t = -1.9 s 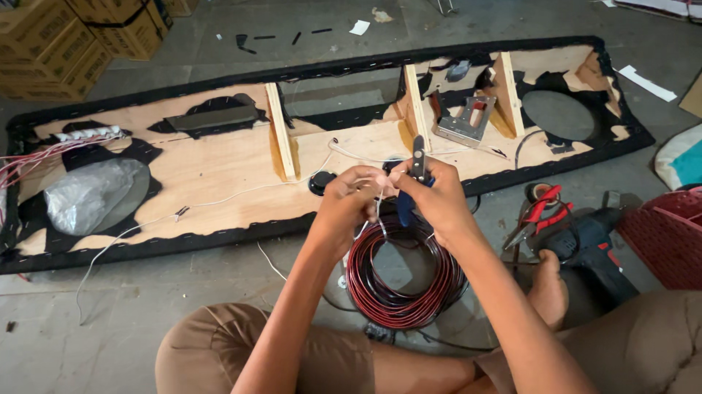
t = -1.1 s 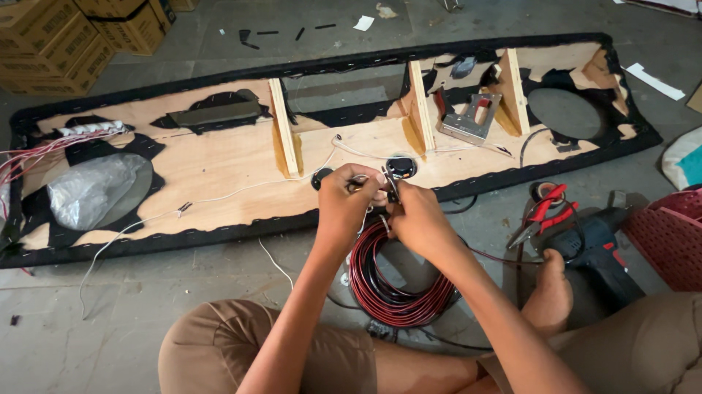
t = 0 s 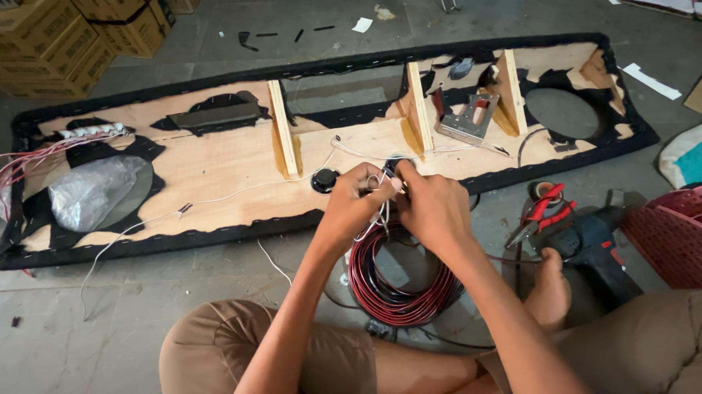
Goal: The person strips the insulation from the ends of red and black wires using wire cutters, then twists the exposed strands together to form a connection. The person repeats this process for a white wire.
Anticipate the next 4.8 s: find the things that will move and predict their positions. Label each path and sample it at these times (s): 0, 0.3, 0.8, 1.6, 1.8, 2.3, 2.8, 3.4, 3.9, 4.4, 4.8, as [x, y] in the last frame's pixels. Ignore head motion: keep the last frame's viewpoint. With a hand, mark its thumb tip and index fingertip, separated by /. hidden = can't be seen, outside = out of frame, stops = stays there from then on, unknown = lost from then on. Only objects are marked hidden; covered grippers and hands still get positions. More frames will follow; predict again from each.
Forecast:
blue-handled wire cutters: [397, 183] [397, 184] [403, 209] [426, 184] [422, 176] [413, 174] [412, 176] [404, 182] [393, 194] [386, 192] [396, 196]
thin white wire: [380, 214] [381, 202] [389, 207] [384, 208] [386, 200] [389, 193] [387, 199] [373, 204] [378, 198] [371, 202] [377, 201]
left hand: [395, 184]/[387, 190] [402, 188]/[379, 193] [395, 186]/[381, 194] [382, 178]/[368, 184] [383, 179]/[366, 172] [388, 184]/[373, 172] [388, 185]/[369, 173] [375, 176]/[379, 173] [382, 181]/[377, 176] [377, 177]/[368, 169] [392, 206]/[371, 193]
right hand: [399, 196]/[401, 174] [389, 203]/[396, 181] [395, 208]/[393, 196] [422, 174]/[411, 172] [413, 171]/[405, 173] [400, 180]/[397, 173] [393, 181]/[395, 178] [391, 189]/[389, 185] [393, 203]/[397, 199] [389, 207]/[397, 202] [392, 208]/[404, 202]

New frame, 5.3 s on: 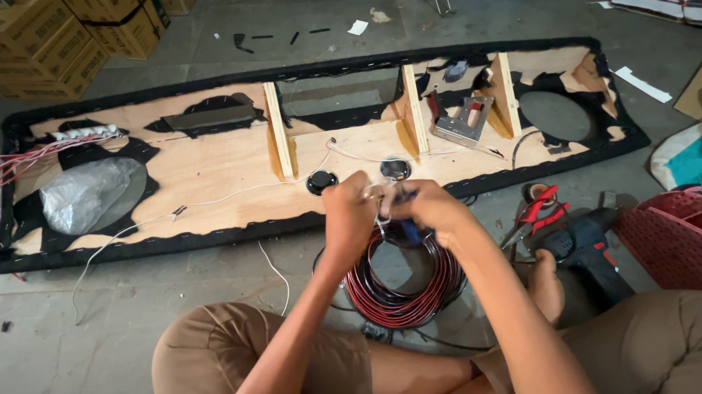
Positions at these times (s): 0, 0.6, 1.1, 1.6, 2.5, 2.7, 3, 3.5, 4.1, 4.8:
blue-handled wire cutters: [405, 213] [477, 211] stops
red and black wire lead: [372, 195] [378, 194] [389, 192] [361, 191] [362, 182] [368, 186] stops
thin white wire: [380, 208] [373, 213] [395, 190] [402, 176] [379, 205] [381, 204] [383, 202] [386, 206] [387, 209] [378, 215]
left hand: [371, 187]/[362, 197] [366, 176]/[371, 173] [399, 186]/[386, 178] [332, 166]/[333, 166] [361, 175]/[363, 167] [362, 174]/[367, 170] [366, 172]/[374, 172] [375, 180]/[376, 177] [373, 182]/[376, 180] [365, 190]/[371, 193]
right hand: [392, 213]/[396, 209] [443, 172]/[455, 157] [401, 171]/[397, 172] [426, 159]/[429, 154] [382, 186]/[378, 181] [385, 183]/[382, 179] [391, 180]/[391, 176] [390, 182]/[391, 179] [386, 187]/[382, 182] [392, 190]/[378, 180]

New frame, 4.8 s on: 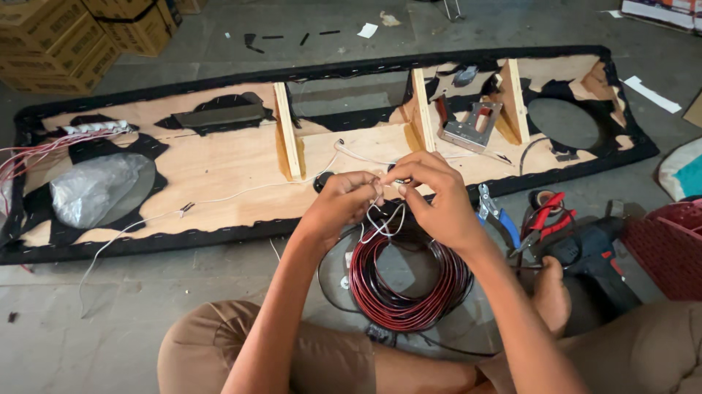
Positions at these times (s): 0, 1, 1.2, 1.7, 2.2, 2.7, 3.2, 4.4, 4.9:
red and black wire lead: [380, 186] [379, 181] [381, 182] [377, 167] [374, 173] [376, 175] [384, 181] [381, 177] [368, 171]
thin white wire: [387, 216] [383, 216] [384, 215] [384, 205] [380, 209] [382, 202] [381, 198] [387, 206] [378, 208]
left hand: [375, 190]/[381, 194] [387, 190]/[387, 195] [391, 189]/[389, 185] [364, 173]/[367, 167] [374, 181]/[375, 174] [367, 180]/[374, 172] [373, 184]/[380, 176] [371, 182]/[377, 174] [362, 175]/[367, 172]
right hand: [403, 191]/[389, 180] [397, 191]/[400, 186] [399, 188]/[407, 192] [397, 181]/[396, 162] [389, 184]/[392, 178] [393, 187]/[393, 177] [385, 186]/[389, 182] [393, 184]/[398, 184] [384, 181]/[395, 173]

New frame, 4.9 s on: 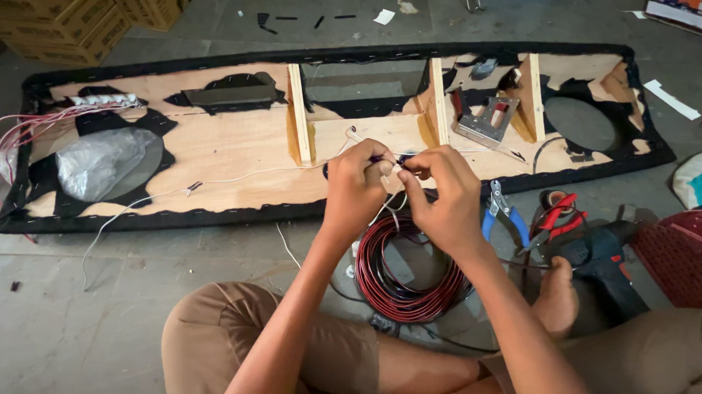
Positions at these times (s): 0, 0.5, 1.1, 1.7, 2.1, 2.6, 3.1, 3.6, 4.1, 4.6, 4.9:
red and black wire lead: [385, 160] [394, 169] [396, 170] [394, 170] [392, 164] [397, 175] [391, 166] [394, 165] [390, 164] [395, 173] [390, 169]
left hand: [378, 164]/[383, 161] [387, 174]/[394, 168] [388, 173]/[396, 164] [380, 172]/[392, 163] [378, 166]/[384, 159] [383, 170]/[392, 164] [385, 168]/[387, 162] [385, 169]/[392, 160] [390, 169]/[391, 162] [386, 184]/[389, 170] [390, 174]/[389, 168]
right hand: [402, 171]/[414, 163] [409, 174]/[407, 179] [410, 167]/[412, 177] [404, 173]/[404, 179] [397, 177]/[409, 172] [410, 172]/[411, 178] [405, 173]/[412, 168] [416, 170]/[413, 174] [408, 173]/[407, 174] [408, 182]/[412, 178] [409, 176]/[402, 176]

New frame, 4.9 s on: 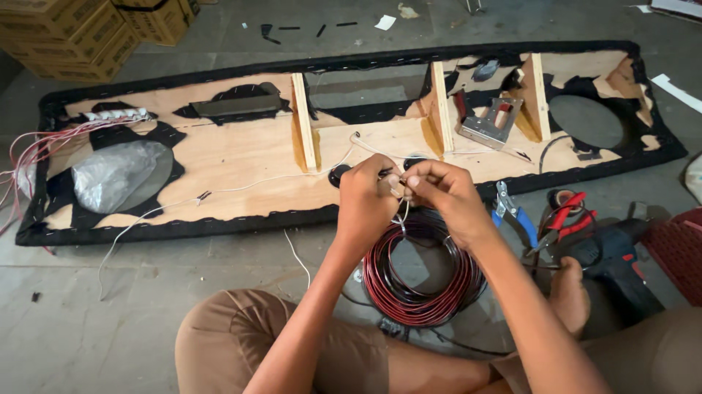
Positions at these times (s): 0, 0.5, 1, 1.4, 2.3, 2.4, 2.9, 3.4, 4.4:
thin white wire: [404, 205] [402, 205] [405, 206] [400, 209] [406, 202] [406, 202] [412, 200] [410, 215] [408, 218]
left hand: [393, 178]/[392, 172] [394, 184]/[391, 176] [395, 188]/[395, 178] [389, 169]/[389, 166] [393, 161]/[400, 166] [384, 155]/[398, 163] [387, 154]/[393, 164] [400, 168]/[406, 172] [400, 169]/[406, 171]
right hand: [411, 179]/[405, 179] [410, 180]/[403, 189] [409, 181]/[409, 193] [410, 184]/[407, 179] [418, 169]/[423, 156] [423, 167]/[430, 154] [425, 162]/[436, 143] [409, 175]/[434, 162] [409, 174]/[429, 161]

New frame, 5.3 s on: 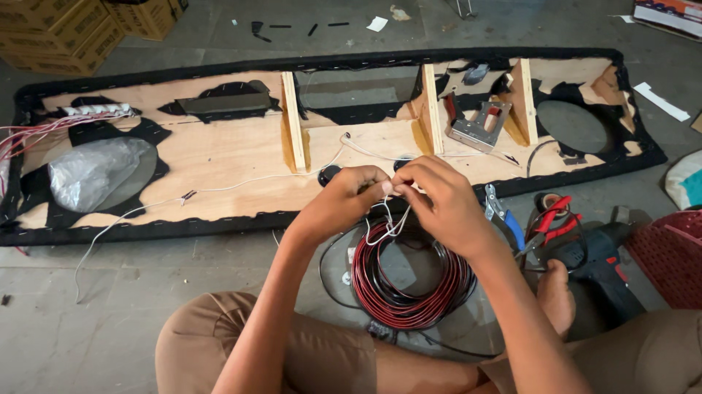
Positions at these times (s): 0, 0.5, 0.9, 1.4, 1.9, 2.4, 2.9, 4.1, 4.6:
red and black wire lead: [389, 189] [391, 182] [388, 175] [376, 186] [396, 193] [383, 181] [400, 185] [392, 178] [396, 177]
thin white wire: [391, 220] [389, 219] [391, 216] [382, 218] [395, 215] [390, 206] stops
left hand: [389, 187]/[390, 196] [377, 188]/[384, 180] [368, 186]/[373, 180] [372, 190]/[374, 186] [388, 202]/[389, 186] [371, 188]/[378, 181] [387, 202]/[392, 185] [381, 182]/[385, 173] [373, 183]/[382, 173]
right hand: [400, 189]/[399, 179] [398, 183]/[398, 187] [394, 195]/[396, 187] [389, 187]/[392, 182] [407, 192]/[405, 196] [405, 186]/[398, 173] [407, 184]/[408, 187] [398, 184]/[404, 178] [405, 184]/[408, 169]

